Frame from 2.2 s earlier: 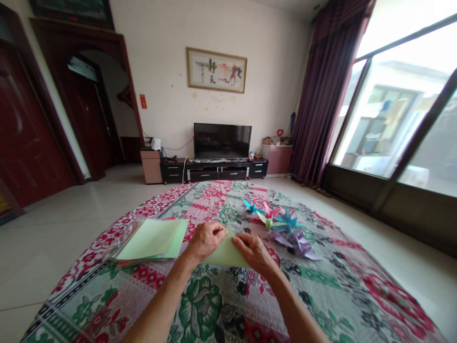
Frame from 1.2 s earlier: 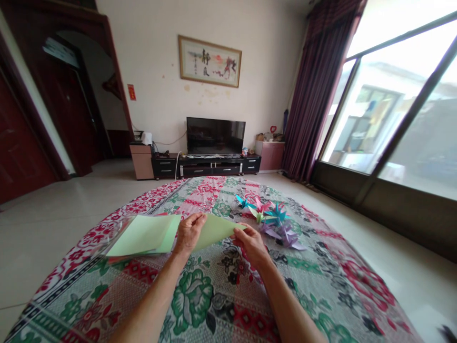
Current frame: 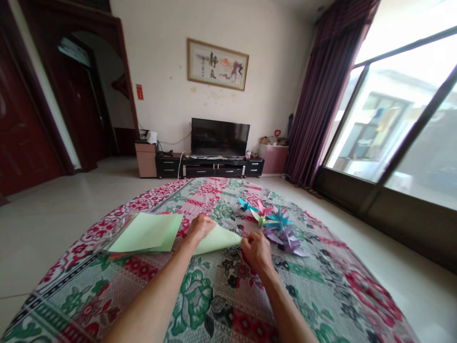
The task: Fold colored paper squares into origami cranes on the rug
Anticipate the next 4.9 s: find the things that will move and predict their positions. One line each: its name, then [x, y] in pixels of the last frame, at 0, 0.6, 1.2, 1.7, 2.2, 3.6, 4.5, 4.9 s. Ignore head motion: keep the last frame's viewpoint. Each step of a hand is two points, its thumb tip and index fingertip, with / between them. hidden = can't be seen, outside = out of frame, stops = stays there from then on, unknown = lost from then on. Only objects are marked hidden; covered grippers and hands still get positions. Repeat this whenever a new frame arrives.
light green origami paper sheet: [218, 238] [223, 242] [223, 242] [224, 241] [228, 242] [211, 244] stops
left hand: [212, 224]/[213, 228] [214, 226]/[214, 231] [215, 226]/[215, 230] [215, 226]/[215, 228] [218, 231]/[219, 232] [205, 235]/[211, 231] [195, 251]/[200, 243] [194, 256]/[201, 248]
right hand: [247, 238]/[245, 243] [247, 242]/[246, 246] [246, 245]/[237, 239] [240, 244]/[234, 245] [237, 243]/[238, 244] [223, 238]/[212, 235] [213, 241]/[213, 236] [215, 242]/[214, 231]

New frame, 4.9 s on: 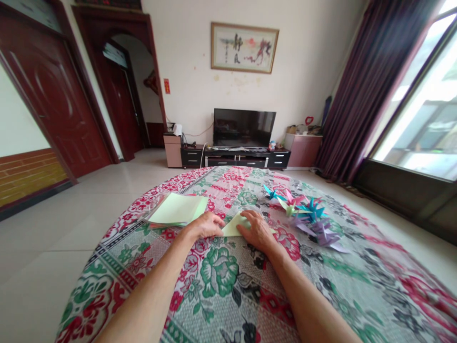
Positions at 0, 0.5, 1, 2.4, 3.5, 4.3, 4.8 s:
light green origami paper sheet: [233, 227] [240, 222] [252, 223] [251, 211] [252, 210] [255, 210] [254, 224]
left hand: [221, 235]/[226, 230] [221, 231]/[226, 229] [221, 218]/[226, 218] [227, 200]/[228, 205] [226, 201]/[228, 208] [225, 201]/[227, 206] [225, 213]/[225, 220]
right hand: [240, 225]/[239, 215] [249, 217]/[251, 208] [256, 217]/[249, 212] [261, 203]/[256, 205] [262, 203]/[257, 203] [266, 199]/[261, 200] [259, 213]/[258, 217]

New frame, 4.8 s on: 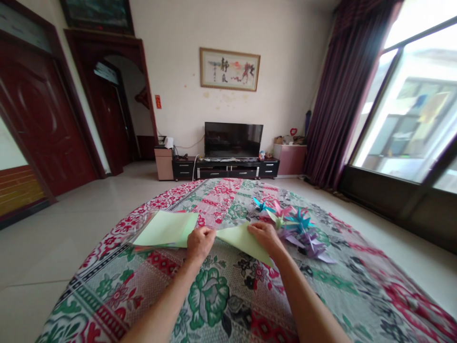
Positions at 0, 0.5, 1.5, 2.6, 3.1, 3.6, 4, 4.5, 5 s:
light green origami paper sheet: [243, 239] [240, 244] [236, 242] [233, 239] [233, 241] [232, 241] [237, 239] [244, 244] [247, 246]
left hand: [215, 230]/[215, 237] [212, 234]/[212, 239] [217, 234]/[217, 240] [235, 244]/[220, 237] [219, 239]/[214, 237] [208, 234]/[210, 235] [234, 244]/[234, 243] [233, 245]/[233, 241] [234, 245]/[233, 245]
right hand: [249, 227]/[248, 231] [251, 232]/[249, 236] [244, 235]/[243, 237] [242, 241]/[243, 239] [242, 242]/[243, 238] [242, 242]/[243, 238] [242, 241]/[243, 239] [257, 252]/[255, 247] [267, 249]/[260, 238]

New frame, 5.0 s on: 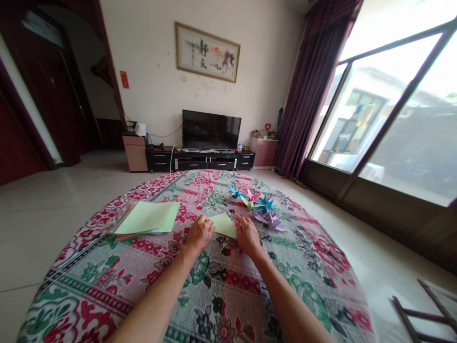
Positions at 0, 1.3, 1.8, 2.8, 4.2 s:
left hand: [213, 226]/[213, 226] [216, 228]/[214, 222] [202, 224]/[209, 222] [210, 221]/[213, 215] [206, 222]/[210, 224]
right hand: [240, 226]/[235, 218] [224, 225]/[224, 215] [239, 231]/[237, 223] [225, 219]/[223, 219] [235, 240]/[220, 225]

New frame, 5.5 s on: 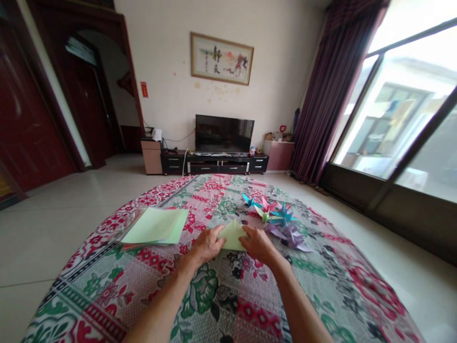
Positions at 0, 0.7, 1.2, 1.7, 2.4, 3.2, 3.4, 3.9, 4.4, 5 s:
light green origami paper sheet: [233, 236] [233, 243] [232, 243] [227, 244] [227, 246] [218, 225] [219, 226] stops
left hand: [224, 238]/[227, 232] [226, 239]/[229, 238] [226, 232]/[225, 215] [225, 227]/[224, 233] [226, 226]/[227, 230] [210, 212]/[212, 215] stops
right hand: [243, 238]/[241, 239] [241, 236]/[242, 230] [239, 236]/[239, 240] [235, 234]/[236, 240] [234, 235]/[234, 240] [242, 223]/[240, 219] [243, 223]/[241, 220] [247, 222]/[243, 222] [249, 223]/[244, 222] [252, 224]/[246, 222]

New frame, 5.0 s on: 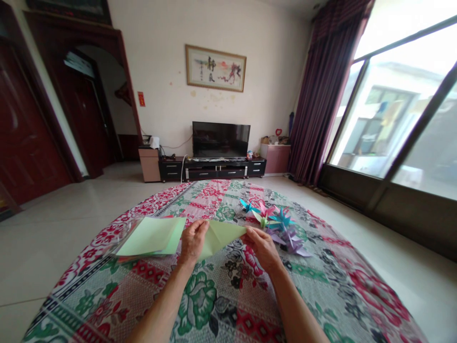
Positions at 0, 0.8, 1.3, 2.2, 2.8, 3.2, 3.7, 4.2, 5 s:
left hand: [207, 222]/[208, 225] [209, 223]/[210, 226] [208, 222]/[211, 226] [213, 226]/[213, 228] [210, 229]/[210, 230] [213, 228]/[212, 233] [213, 230]/[212, 229] [214, 228]/[215, 232] [211, 232]/[215, 232]
right hand: [248, 230]/[243, 228] [249, 230]/[245, 231] [249, 230]/[245, 231] [247, 238]/[244, 241] [247, 242]/[242, 238] [241, 240]/[238, 245] [236, 243]/[238, 245] [233, 243]/[232, 245] [224, 235]/[222, 228]

